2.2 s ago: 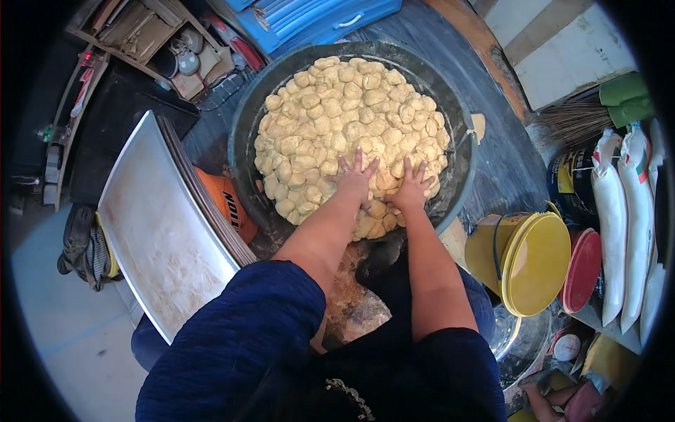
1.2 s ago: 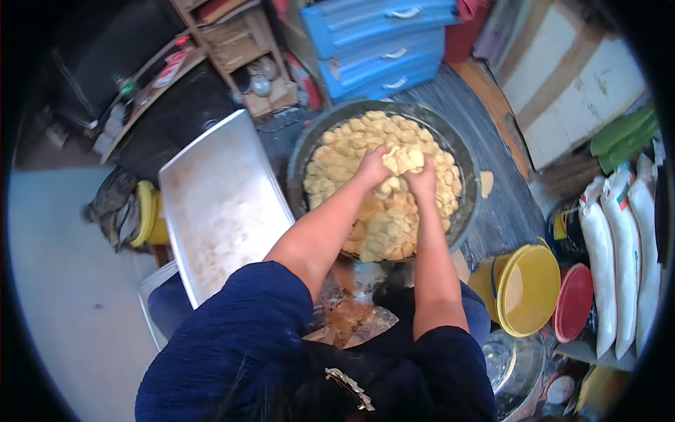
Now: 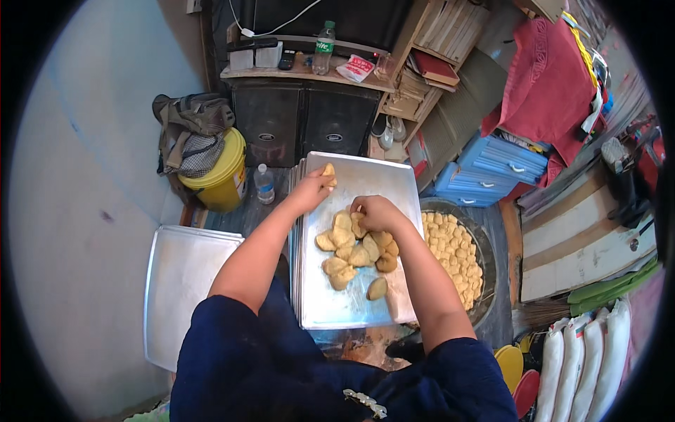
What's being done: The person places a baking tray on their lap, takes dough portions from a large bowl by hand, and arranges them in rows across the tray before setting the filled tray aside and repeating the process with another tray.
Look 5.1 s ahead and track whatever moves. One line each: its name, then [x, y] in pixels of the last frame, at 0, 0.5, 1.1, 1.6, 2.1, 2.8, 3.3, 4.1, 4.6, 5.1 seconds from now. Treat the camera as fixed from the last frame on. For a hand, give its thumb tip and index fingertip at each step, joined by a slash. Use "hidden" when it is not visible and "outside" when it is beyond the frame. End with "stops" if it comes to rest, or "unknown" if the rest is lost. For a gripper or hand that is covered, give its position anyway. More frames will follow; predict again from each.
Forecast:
dough ball: hidden [348, 173] [370, 174] [370, 174] [368, 175] [370, 174] [372, 174] stops
dough ball: hidden hidden hidden [349, 226] [349, 226] [351, 226] [352, 228] [331, 210] [333, 201] hidden
left hand: [330, 187]/[332, 174] [329, 176]/[330, 166] [344, 188]/[351, 172] [362, 200]/[365, 183] [348, 209]/[350, 197] [348, 220]/[343, 214] [353, 231]/[348, 219] [326, 178]/[329, 166] [332, 205]/[337, 191] [356, 208]/[358, 196]
right hand: [361, 219]/[355, 206] [352, 188]/[351, 177] [382, 198]/[379, 190] [390, 179]/[391, 169] [364, 182]/[361, 167] [349, 183]/[345, 167] [389, 181]/[393, 166] [353, 197]/[355, 183] [368, 191]/[369, 173] [376, 196]/[377, 181]

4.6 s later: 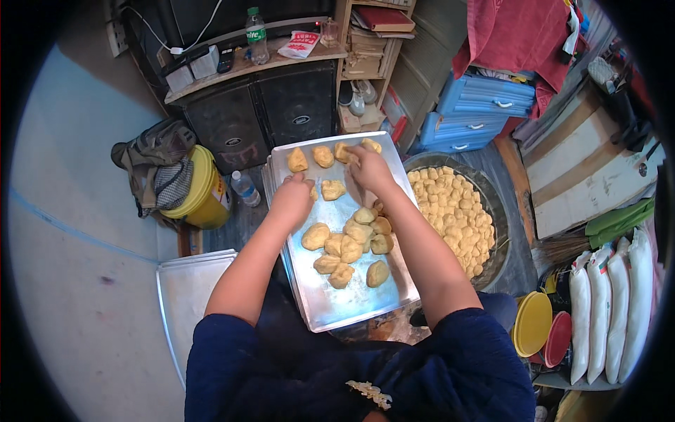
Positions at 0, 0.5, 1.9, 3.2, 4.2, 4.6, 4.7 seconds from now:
dough ball: [315, 236] [315, 236] [318, 234] [312, 221] stops
left hand: [310, 197]/[312, 181] [337, 192]/[336, 180] [322, 235]/[315, 219] [341, 253]/[342, 241] [347, 228]/[346, 217] [352, 222]/[350, 211] [353, 232]/[352, 220]
right hand: [345, 171]/[341, 151] [355, 173]/[352, 158] [370, 173]/[377, 158] [367, 212]/[372, 202] [380, 200]/[382, 188] [391, 201]/[394, 187] [393, 211]/[396, 200]

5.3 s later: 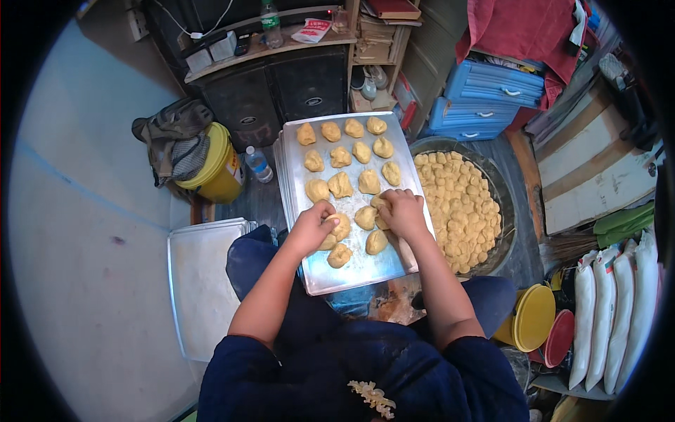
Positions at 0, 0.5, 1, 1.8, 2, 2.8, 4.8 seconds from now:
left hand: [339, 223]/[333, 216] [334, 222]/[333, 206] [360, 226]/[354, 216] [338, 208]/[334, 192] [340, 189]/[337, 177] [331, 260]/[325, 239] [369, 252]/[367, 237]
right hand: [381, 206]/[387, 199] [396, 203]/[400, 192] [391, 201]/[395, 192] [381, 212]/[383, 197] [379, 212]/[382, 202] [374, 252]/[371, 239] [396, 234]/[402, 215]

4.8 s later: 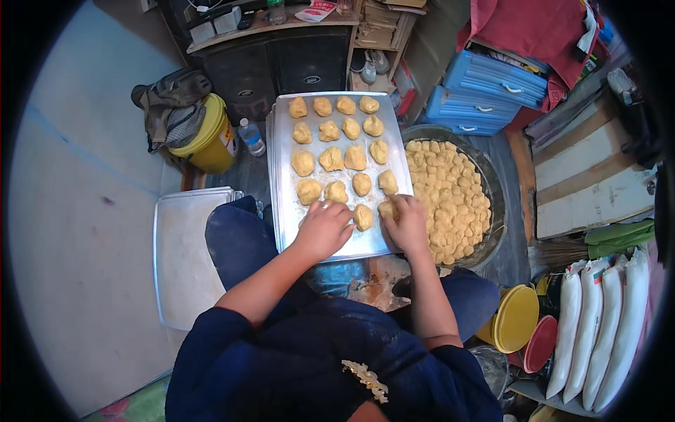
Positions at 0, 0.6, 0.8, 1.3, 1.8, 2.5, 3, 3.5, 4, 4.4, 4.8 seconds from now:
metal baking tray: [198, 261] [198, 261] [198, 261] [198, 261] [198, 261] [203, 262] [157, 269] [263, 156] [350, 167] [345, 172] [342, 169]
left hand: [348, 228]/[348, 212] [369, 199]/[367, 196] [367, 223]/[362, 221] [329, 245]/[327, 222] [318, 245]/[315, 221] [189, 318]/[190, 319] [133, 325]/[130, 318] [181, 287]/[214, 236] [299, 239]/[291, 244] [290, 245]/[285, 251] [317, 216]/[305, 189]
right hand: [378, 212]/[387, 194] [381, 185]/[386, 173] [382, 183]/[386, 173] [354, 232]/[357, 208] [332, 243]/[321, 215] [246, 321]/[226, 316] [238, 310]/[221, 293] [355, 171]/[346, 152] [415, 189]/[418, 181] [528, 92]/[550, 71] [315, 142]/[332, 118]

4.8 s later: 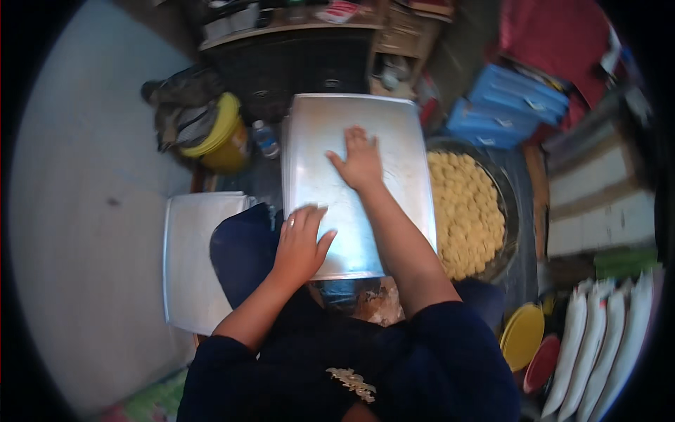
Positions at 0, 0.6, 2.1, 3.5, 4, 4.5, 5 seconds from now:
left hand: [331, 232]/[318, 204] [403, 76]/[380, 41] [265, 148]/[291, 146] [301, 146]/[305, 143] [304, 145]/[305, 140] [302, 143]/[303, 137] [303, 135]/[303, 133]
right hand: [329, 152]/[348, 127] [552, 111]/[579, 97] [426, 147]/[406, 153] [375, 151]/[390, 129] stops

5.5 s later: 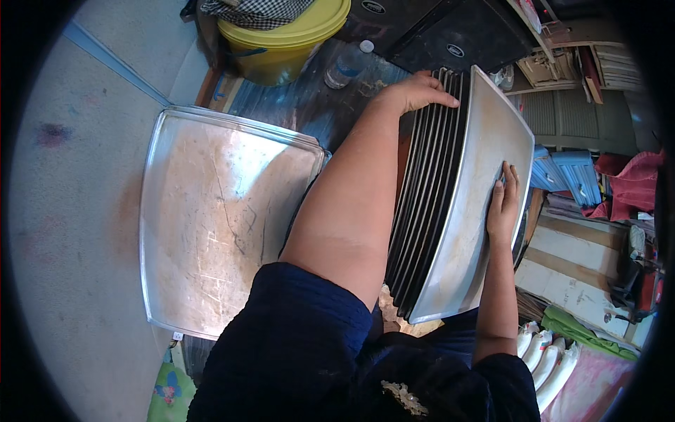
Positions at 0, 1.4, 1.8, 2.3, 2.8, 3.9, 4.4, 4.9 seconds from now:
bunch of dough portions: hidden hidden hidden hidden [456, 208] [467, 220] [536, 198] [503, 207]
left hand: [454, 102]/[445, 99] [444, 104]/[446, 92] [530, 214]/[536, 189] [467, 268]/[468, 257] [463, 209]/[457, 171] [470, 217]/[473, 209] [533, 213]/[553, 176] [515, 256]/[527, 241]
right hand: [501, 180]/[505, 161] [494, 180]/[502, 161] [490, 180]/[503, 160] [479, 246]/[488, 243] [463, 221]/[476, 207] [463, 224]/[471, 220] [530, 214]/[547, 191] [492, 216]/[500, 208]

